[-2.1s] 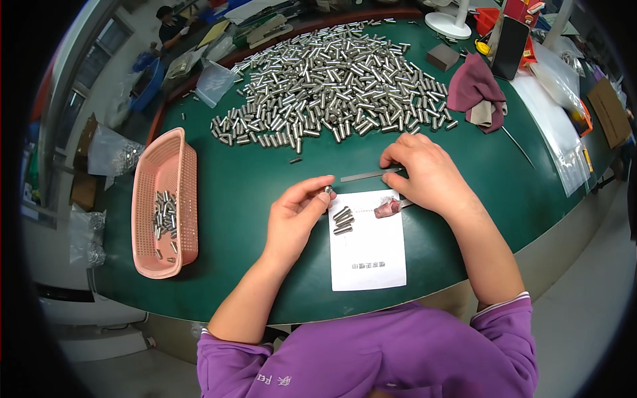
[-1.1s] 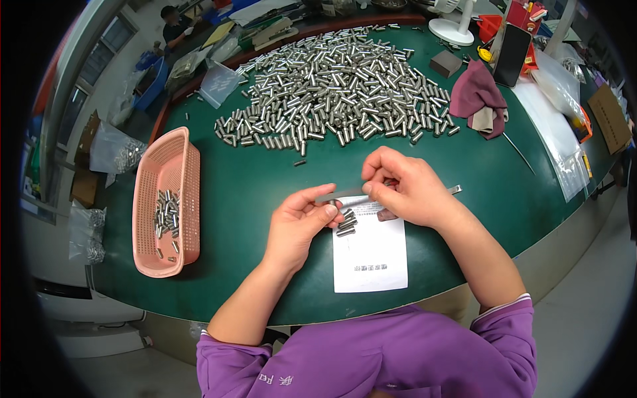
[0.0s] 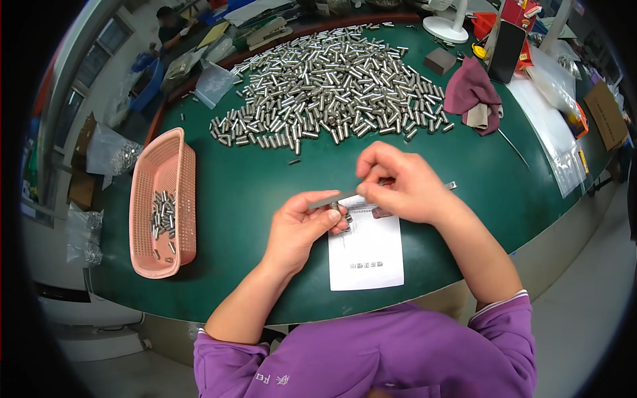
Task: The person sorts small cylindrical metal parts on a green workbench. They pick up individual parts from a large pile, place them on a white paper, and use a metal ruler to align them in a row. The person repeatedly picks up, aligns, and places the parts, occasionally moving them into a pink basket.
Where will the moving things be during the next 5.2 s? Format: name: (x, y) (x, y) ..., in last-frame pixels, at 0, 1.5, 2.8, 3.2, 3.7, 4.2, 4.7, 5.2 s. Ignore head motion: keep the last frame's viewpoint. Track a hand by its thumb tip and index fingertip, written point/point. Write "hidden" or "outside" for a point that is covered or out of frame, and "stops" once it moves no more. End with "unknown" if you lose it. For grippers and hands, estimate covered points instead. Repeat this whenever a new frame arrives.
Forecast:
flat metal file with red handle: (353, 194) (377, 181) (365, 194) (376, 188) (354, 200) (356, 194) (357, 195) (372, 186)
right hand: (365, 191)/(366, 174) (385, 180)/(383, 162) (373, 193)/(372, 173) (385, 184)/(382, 166) (369, 195)/(366, 175) (368, 192)/(365, 173) (368, 195)/(366, 175) (378, 184)/(376, 165)

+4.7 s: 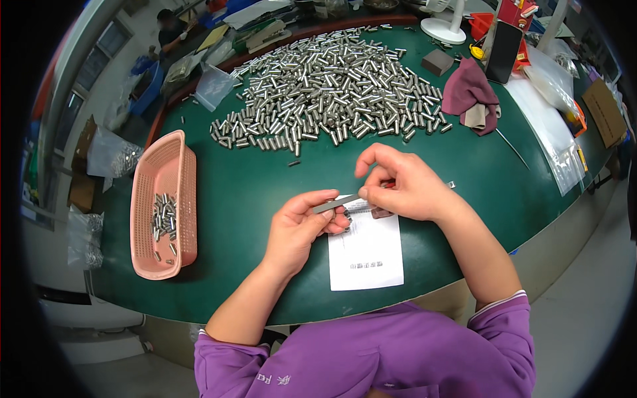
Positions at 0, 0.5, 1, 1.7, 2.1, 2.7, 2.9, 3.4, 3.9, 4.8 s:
flat metal file with red handle: (356, 196) (371, 186) (349, 200) (349, 202) (369, 187) (368, 180) (384, 167) (381, 176) stops
small steel cylindrical pin: hidden (328, 207) hidden hidden (328, 206) (311, 200) (317, 200) (337, 209) (342, 220) (343, 220)
small steel cylindrical pin: hidden hidden hidden hidden hidden (338, 215) (338, 215) (338, 215) (342, 227) (344, 226)
small steel cylindrical pin: hidden hidden hidden hidden hidden (341, 225) (341, 225) (341, 225) (344, 238) (344, 237)
small steel cylindrical pin: hidden hidden hidden hidden hidden (339, 232) (339, 232) (339, 232) (343, 245) (342, 242)
left hand: (327, 209)/(334, 192) (323, 210)/(332, 192) (328, 209)/(331, 196) (329, 209)/(333, 194) (322, 205)/(332, 189) (310, 206)/(319, 184) (314, 205)/(313, 190) (327, 216)/(334, 204) (326, 234)/(342, 202) (328, 247)/(343, 192)
right hand: (367, 195)/(365, 176) (376, 185)/(375, 166) (361, 195)/(359, 176) (362, 198)/(358, 177) (378, 184)/(375, 166) (377, 178)/(374, 162) (390, 165)/(386, 157) (386, 173)/(381, 169) (387, 167)/(384, 162) (387, 163)/(383, 155)

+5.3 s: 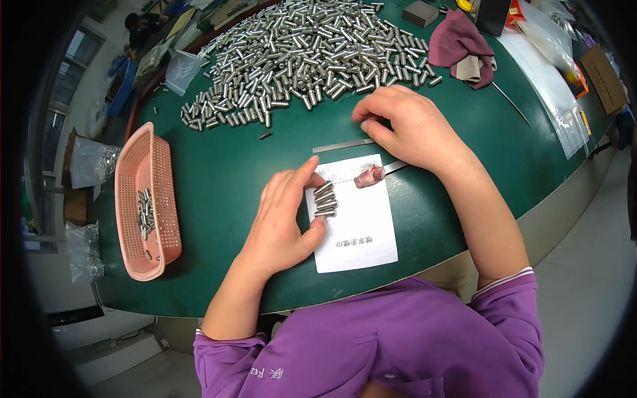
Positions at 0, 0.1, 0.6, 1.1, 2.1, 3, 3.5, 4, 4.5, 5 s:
small steel cylindrical pin: (322, 187) (322, 185) (318, 181) (316, 178) (311, 174) (313, 177) (311, 179) (321, 189) stops
small steel cylindrical pin: (324, 194) (324, 192) (321, 188) (319, 184) (314, 180) (316, 183) (315, 185) (324, 195) stops
small steel cylindrical pin: (325, 200) (325, 198) (323, 194) (321, 191) (318, 185) (319, 189) (316, 191) (325, 202) stops
small steel cylindrical pin: (326, 206) (326, 204) (326, 201) (323, 197) (321, 191) (322, 195) (324, 196) (325, 173) (313, 166) (311, 166)
small steel cylindrical pin: (325, 213) (325, 211) (325, 207) (324, 204) (323, 198) (322, 201) (322, 206) stops
left hand: (315, 220)/(315, 157) (313, 218)/(313, 156) (306, 213)/(308, 152) (308, 208)/(306, 150) (305, 201)/(298, 144) (302, 204)/(301, 146) (304, 204)/(304, 146) (307, 202)/(310, 150) (317, 181)/(313, 151) (317, 178)/(311, 147)

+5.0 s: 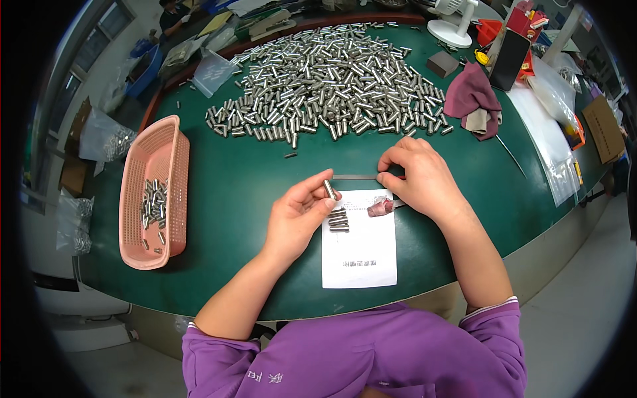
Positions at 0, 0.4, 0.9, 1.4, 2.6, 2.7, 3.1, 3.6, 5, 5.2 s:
flat metal file with red handle: (376, 177) (372, 170) (347, 193) (383, 177) (365, 187) (342, 197) (349, 193) (376, 167) (376, 162) (377, 161)
small steel cylindrical pin: (329, 190) (327, 188) (330, 193) (326, 192) (329, 193) (329, 193) (330, 193) (321, 186) stops
left hand: (332, 201)/(330, 173) (329, 201)/(328, 174) (332, 206)/(329, 179) (329, 204)/(326, 177) (330, 206)/(328, 179) (331, 207)/(328, 179) (331, 204)/(328, 177) (324, 199)/(322, 170) (313, 194)/(315, 167) (315, 195)/(314, 167)
right hand: (386, 176)/(389, 171) (376, 173)/(381, 169) (359, 191)/(363, 188) (385, 178)/(388, 175) (365, 188)/(373, 177) (356, 194)/(364, 180) (357, 193)/(365, 179) (381, 168)/(389, 157) (383, 162)/(390, 151) (383, 162)/(390, 151)

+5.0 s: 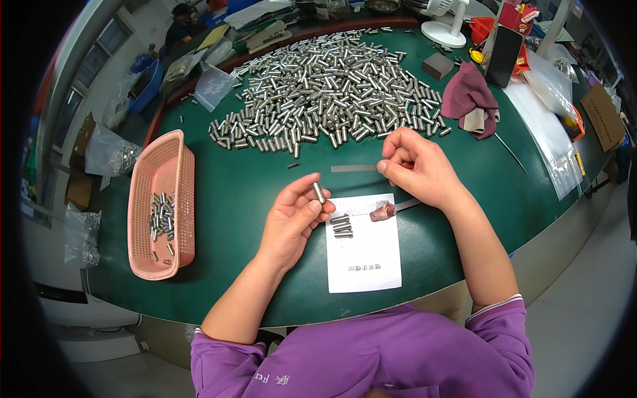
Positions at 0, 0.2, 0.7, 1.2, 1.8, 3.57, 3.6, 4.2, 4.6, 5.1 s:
small steel cylindrical pin: (339, 219) (339, 219) (339, 219) (339, 219) (339, 220) (341, 216) (341, 216) (340, 227) (339, 234) (340, 241)
small steel cylindrical pin: (341, 225) (341, 225) (341, 225) (341, 225) (339, 224) (342, 223) (342, 223) (342, 223) (343, 238) (342, 246)
small steel cylindrical pin: (343, 231) (343, 231) (343, 231) (343, 231) (343, 231) (343, 231) (343, 231) (343, 231) (343, 242) (343, 251)
small steel cylindrical pin: (318, 193) (319, 193) (329, 203) (333, 210) (338, 215) (343, 211) (343, 211) (345, 214) (342, 227) (344, 235)
small steel cylindrical pin: (343, 236) (343, 236) (343, 236) (343, 236) (343, 236) (343, 236) (343, 236) (343, 236) (344, 248) (341, 255)
left hand: (316, 202)/(317, 176) (318, 203)/(316, 176) (329, 209)/(322, 199) (324, 210)/(325, 206) (323, 216)/(334, 211) (331, 220)/(332, 214) (331, 219)/(332, 214) (331, 222)/(334, 215) (322, 235)/(338, 204) (324, 252)/(344, 205)
right hand: (383, 167)/(389, 156) (383, 167)/(390, 156) (389, 172)/(383, 165) (367, 213)/(351, 217) (369, 197)/(367, 192) (368, 221)/(356, 222) (368, 220)/(357, 221) (380, 204)/(377, 208) (377, 204)/(375, 198) (380, 201)/(375, 200)

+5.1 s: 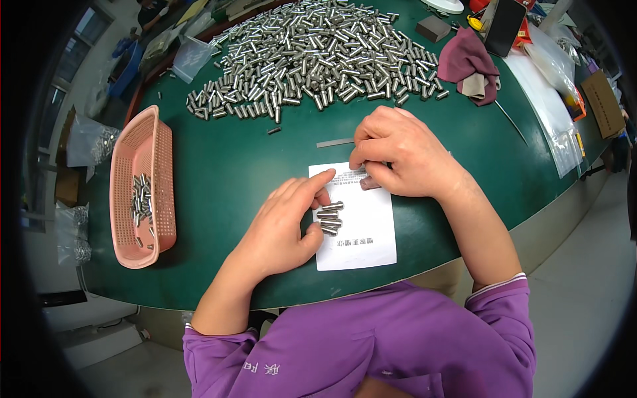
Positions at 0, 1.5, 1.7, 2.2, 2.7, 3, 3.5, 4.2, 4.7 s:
small steel cylindrical pin: (327, 213) (327, 182) (324, 178) (326, 183) (341, 202) (336, 204) (335, 204) (342, 206) (350, 214)
small steel cylindrical pin: (329, 219) (329, 187) (328, 184) (329, 191) (335, 208) (331, 209) (329, 210) (335, 214) (343, 221)
small steel cylindrical pin: (330, 225) (333, 191) (332, 189) (332, 195) (331, 212) (326, 212) (323, 209) (330, 210) (339, 218)
small steel cylindrical pin: (332, 206) (326, 176) (324, 172) (326, 177) (347, 200) (342, 202) (343, 203) (354, 198) (357, 211)
small steel cylindrical pin: (327, 231) (330, 200) (330, 196) (331, 201) (325, 214) (321, 214) (316, 215) (323, 219) (331, 224)
left hand: (311, 226)/(331, 173) (314, 211)/(309, 141) (315, 208)/(306, 139) (316, 211)/(311, 139) (314, 216)/(325, 148) (323, 228)/(324, 155) (329, 225)/(337, 168) (333, 225)/(341, 160) (342, 233)/(346, 167)
right hand: (372, 168)/(365, 166) (358, 180)/(338, 165) (356, 179)/(336, 161) (355, 182)/(338, 166) (361, 198)/(359, 189) (357, 207)/(344, 191) (378, 180)/(363, 176) (371, 215)/(360, 188) (366, 223)/(358, 202)

